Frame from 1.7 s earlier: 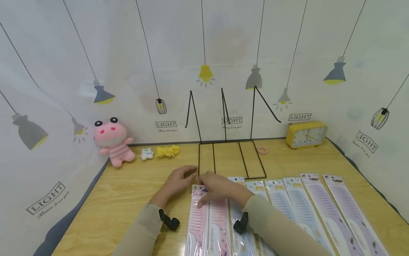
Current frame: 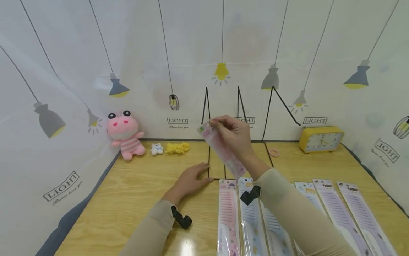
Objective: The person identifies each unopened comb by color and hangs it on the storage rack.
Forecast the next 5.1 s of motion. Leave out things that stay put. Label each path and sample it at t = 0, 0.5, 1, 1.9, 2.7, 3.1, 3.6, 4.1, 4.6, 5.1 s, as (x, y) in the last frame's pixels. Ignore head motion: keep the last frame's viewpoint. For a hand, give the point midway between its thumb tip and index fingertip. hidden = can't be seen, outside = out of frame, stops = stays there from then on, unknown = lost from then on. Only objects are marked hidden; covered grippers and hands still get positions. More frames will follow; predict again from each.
pink comb in clear packaging: (222, 149) (219, 151) (219, 150) (215, 133) (206, 121) stops
right hand: (212, 123) (207, 125) (205, 124) (207, 108) (209, 101) (210, 102) (217, 121) (220, 152) (221, 185) (222, 190)

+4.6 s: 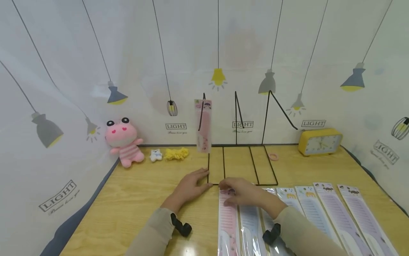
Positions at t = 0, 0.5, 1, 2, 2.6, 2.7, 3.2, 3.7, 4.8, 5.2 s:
pink comb in clear packaging: (228, 227) (227, 229) (226, 228) (227, 220) (228, 212) (229, 209) (218, 194) (209, 165) (208, 154) (207, 144)
right hand: (221, 190) (221, 195) (223, 194) (228, 174) (233, 163) (233, 161) (220, 152) (214, 136) (202, 126) (204, 117)

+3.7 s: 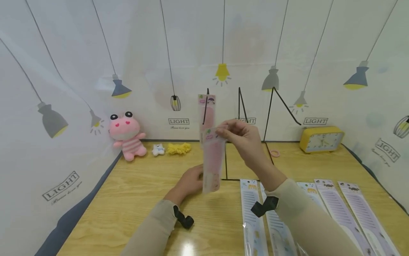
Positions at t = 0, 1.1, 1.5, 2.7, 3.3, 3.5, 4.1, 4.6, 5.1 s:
pink comb in clear packaging: (213, 159) (212, 148) (210, 139) (208, 126) stops
right hand: (219, 130) (206, 121) (208, 112) (211, 107) (218, 125) (222, 133) (239, 149) (250, 176) (247, 185)

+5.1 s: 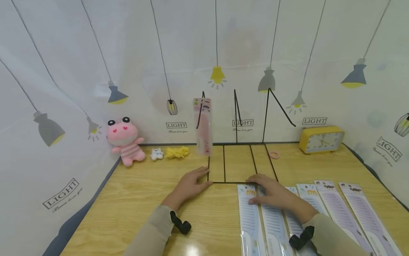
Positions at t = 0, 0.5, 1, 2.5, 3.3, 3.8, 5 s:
blue comb in clear packaging: (251, 224) (249, 226) (250, 225) (254, 212) (254, 203) (244, 173) (239, 152)
right hand: (246, 187) (245, 191) (247, 190) (255, 171) (259, 159) (252, 143) (245, 127)

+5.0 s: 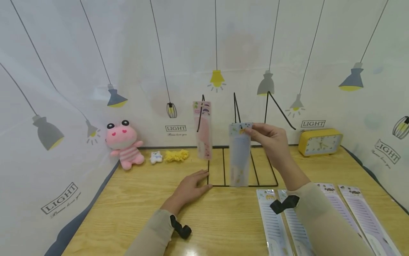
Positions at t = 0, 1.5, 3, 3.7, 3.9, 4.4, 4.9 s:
blue comb in clear packaging: (240, 154) (230, 129) (233, 127) stops
right hand: (245, 130) (240, 109) (248, 127) (257, 174) (259, 185) (261, 192) (261, 193)

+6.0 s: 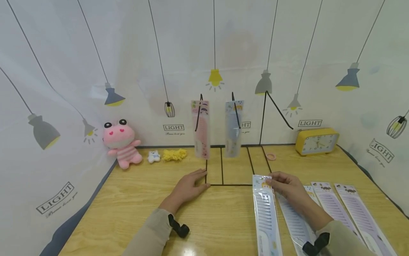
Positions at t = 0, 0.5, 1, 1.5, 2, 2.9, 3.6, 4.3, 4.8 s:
blue comb in clear packaging: (267, 218) (265, 208) (257, 192) (241, 161) (239, 157) (235, 141) (232, 132) stops
right hand: (264, 176) (264, 162) (259, 151) (249, 135) (244, 130) (240, 115) (238, 106) (246, 109) (252, 130)

